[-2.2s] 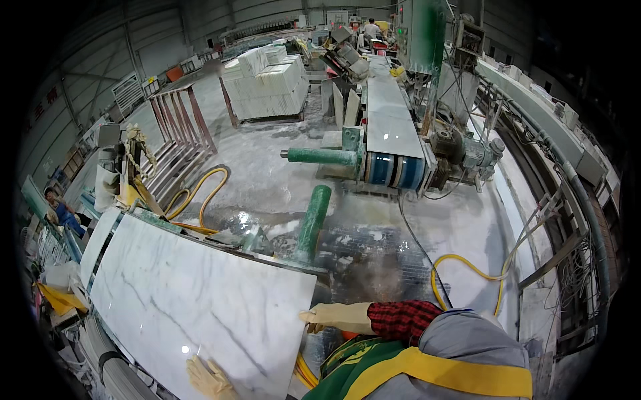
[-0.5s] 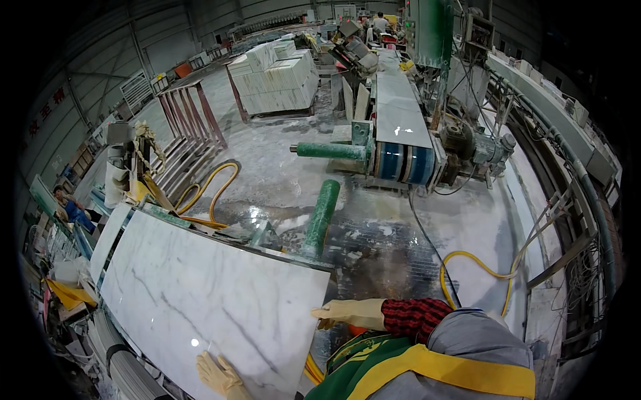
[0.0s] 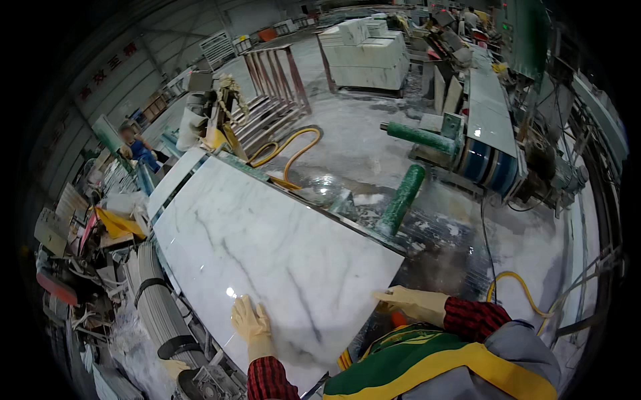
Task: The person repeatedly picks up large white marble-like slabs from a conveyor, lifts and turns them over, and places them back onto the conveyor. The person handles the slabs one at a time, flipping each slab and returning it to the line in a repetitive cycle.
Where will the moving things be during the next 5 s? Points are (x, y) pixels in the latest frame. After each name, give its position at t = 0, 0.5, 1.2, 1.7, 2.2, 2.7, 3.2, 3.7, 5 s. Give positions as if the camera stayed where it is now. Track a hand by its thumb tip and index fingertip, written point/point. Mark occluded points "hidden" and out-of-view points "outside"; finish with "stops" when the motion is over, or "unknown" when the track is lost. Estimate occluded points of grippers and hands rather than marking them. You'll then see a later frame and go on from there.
white marble slab with a dark vein: (319, 296) (319, 298) (321, 299) (326, 299) (331, 291) (332, 292) (333, 293) (335, 296) (335, 301)
left hand: (259, 307)/(246, 298) (259, 306)/(245, 297) (261, 308)/(247, 299) (261, 308)/(248, 300) (261, 310)/(248, 305) (260, 311)/(248, 302) (261, 312)/(248, 304) (263, 314)/(250, 306) (262, 322)/(255, 311)
right hand: (376, 295)/(374, 307) (377, 297)/(380, 309) (380, 298)/(384, 310) (379, 300)/(380, 309) (377, 301)/(379, 312) (379, 301)/(379, 312) (380, 305)/(381, 311) (382, 304)/(382, 314) (370, 314)/(376, 320)

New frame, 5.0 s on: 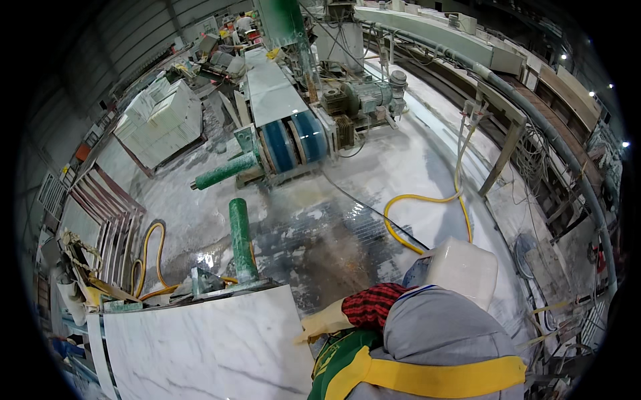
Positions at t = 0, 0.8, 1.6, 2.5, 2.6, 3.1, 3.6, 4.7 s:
white marble slab with a dark vein: (262, 355) (269, 359) (273, 330) (299, 168) (305, 173) (306, 168) (300, 155) (297, 146)
left hand: outside outside outside (269, 197)/(274, 213) (274, 200)/(278, 214) (277, 191)/(276, 201) (272, 182)/(279, 190) (275, 189)/(283, 193)
right hand: (295, 343)/(305, 342) (303, 341)/(308, 344) (323, 321)/(313, 322) (312, 137)/(312, 138) (320, 145)/(320, 144) (331, 152)/(331, 153) (339, 182)/(340, 183) (330, 165)/(331, 168)

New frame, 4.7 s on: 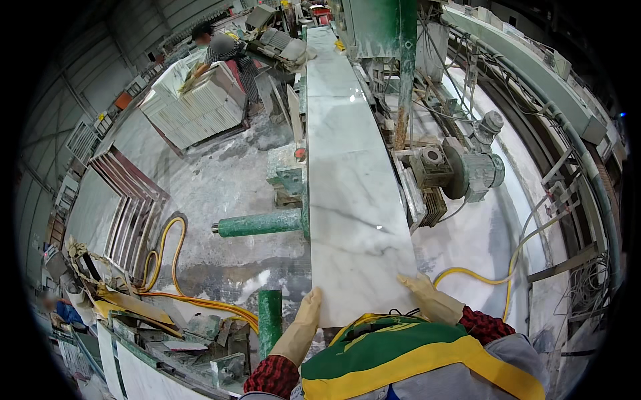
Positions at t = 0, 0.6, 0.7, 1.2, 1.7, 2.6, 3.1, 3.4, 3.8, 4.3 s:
white marble slab with a dark vein: (361, 228) (359, 225) (360, 222) (358, 218) (358, 220) (352, 223) (354, 227) (355, 221) (354, 213) (356, 209)
white marble slab with grey veins: (175, 393) (175, 393) (175, 393) (175, 393) (175, 393) (175, 393) outside outside outside outside
left hand: (319, 289)/(328, 289) (322, 284)/(332, 285) (321, 283)/(331, 284) (324, 294)/(334, 298) (324, 289)/(334, 292) (272, 321)/(267, 314) outside outside stops
right hand: (399, 277)/(397, 272) (400, 272)/(399, 268) (399, 271)/(398, 267) (403, 271)/(397, 265) (392, 273)/(400, 247) (375, 280)/(359, 267) (373, 277)/(358, 264) (372, 276)/(355, 262) (373, 273)/(356, 258) (373, 268)/(357, 254)

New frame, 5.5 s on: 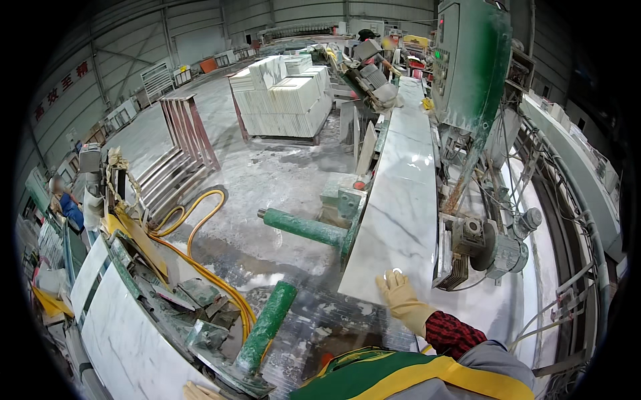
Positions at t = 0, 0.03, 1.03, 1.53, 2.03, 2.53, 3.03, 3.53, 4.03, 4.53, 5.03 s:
white marble slab with a dark vein: (393, 238) (395, 237) (394, 231) (397, 228) (394, 225) (400, 222) (398, 222) (400, 221) (401, 226) (392, 228) (392, 228)
white marble slab with grey veins: (155, 376) (156, 372) (156, 376) (158, 376) (160, 381) (161, 374) (160, 368) (162, 371) outside outside outside
left hand: (203, 389)/(190, 385) (204, 389)/(190, 385) (206, 391)/(193, 387) (204, 392)/(192, 389) (204, 393)/(193, 390) (209, 396)/(198, 392) (207, 394)/(196, 391) (209, 394)/(199, 393) (210, 397)/(200, 394) (218, 395)/(203, 391) (217, 396)/(201, 387)
right hand: (388, 294)/(380, 277) (389, 294)/(380, 277) (391, 288)/(381, 270) (390, 284)/(382, 267) (389, 280)/(381, 263) (392, 282)/(384, 262) (393, 276)/(386, 261) (396, 277)/(391, 262) (389, 292)/(383, 274) (392, 337)/(384, 328) (386, 348)/(380, 345)

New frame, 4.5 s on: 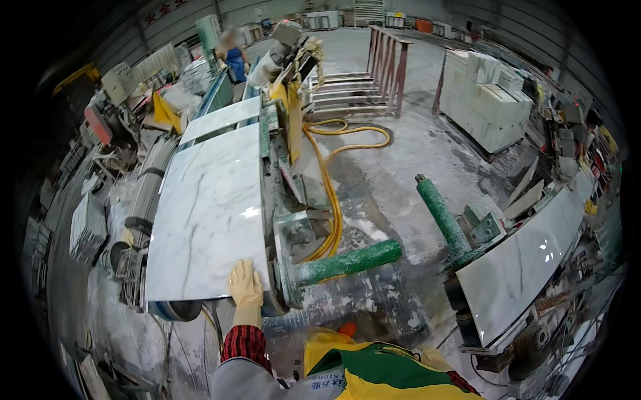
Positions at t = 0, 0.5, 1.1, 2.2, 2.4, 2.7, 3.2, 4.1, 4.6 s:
white marble slab with grey veins: (205, 260) (206, 260) (217, 267) (205, 270) (200, 267) (206, 268) (203, 270) (202, 271) (217, 270)
left hand: (256, 274)/(248, 261) (255, 273)/(250, 257) (195, 256)/(192, 243) (194, 256)/(191, 244) (194, 257)/(191, 245) (197, 257)/(192, 245) (196, 258)/(191, 246) (161, 295)/(154, 283) (157, 276)/(154, 266)
right hand: (414, 358)/(416, 347) (398, 362)/(397, 356) (326, 354)/(331, 346) (273, 298)/(283, 279) (263, 278)/(273, 259) (264, 253)/(275, 235) (271, 266)/(277, 247) (274, 299)/(282, 283) (271, 304)/(280, 293)

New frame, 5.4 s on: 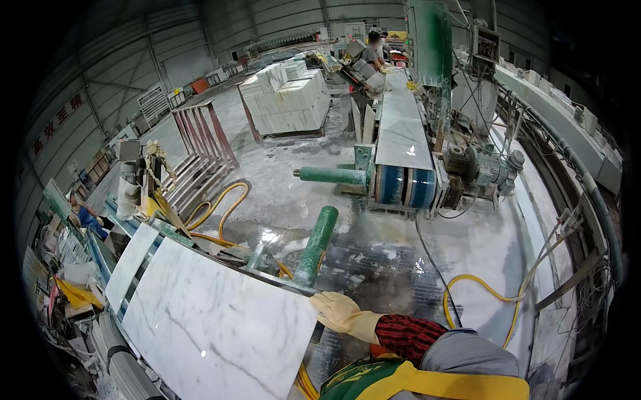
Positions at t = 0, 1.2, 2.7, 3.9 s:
left hand: outside (212, 367)/(199, 361) (213, 370)/(204, 365) (215, 373)/(208, 368)
right hand: (319, 316)/(313, 300) (302, 341)/(315, 350) (309, 345)/(324, 352) (315, 345)/(331, 354)

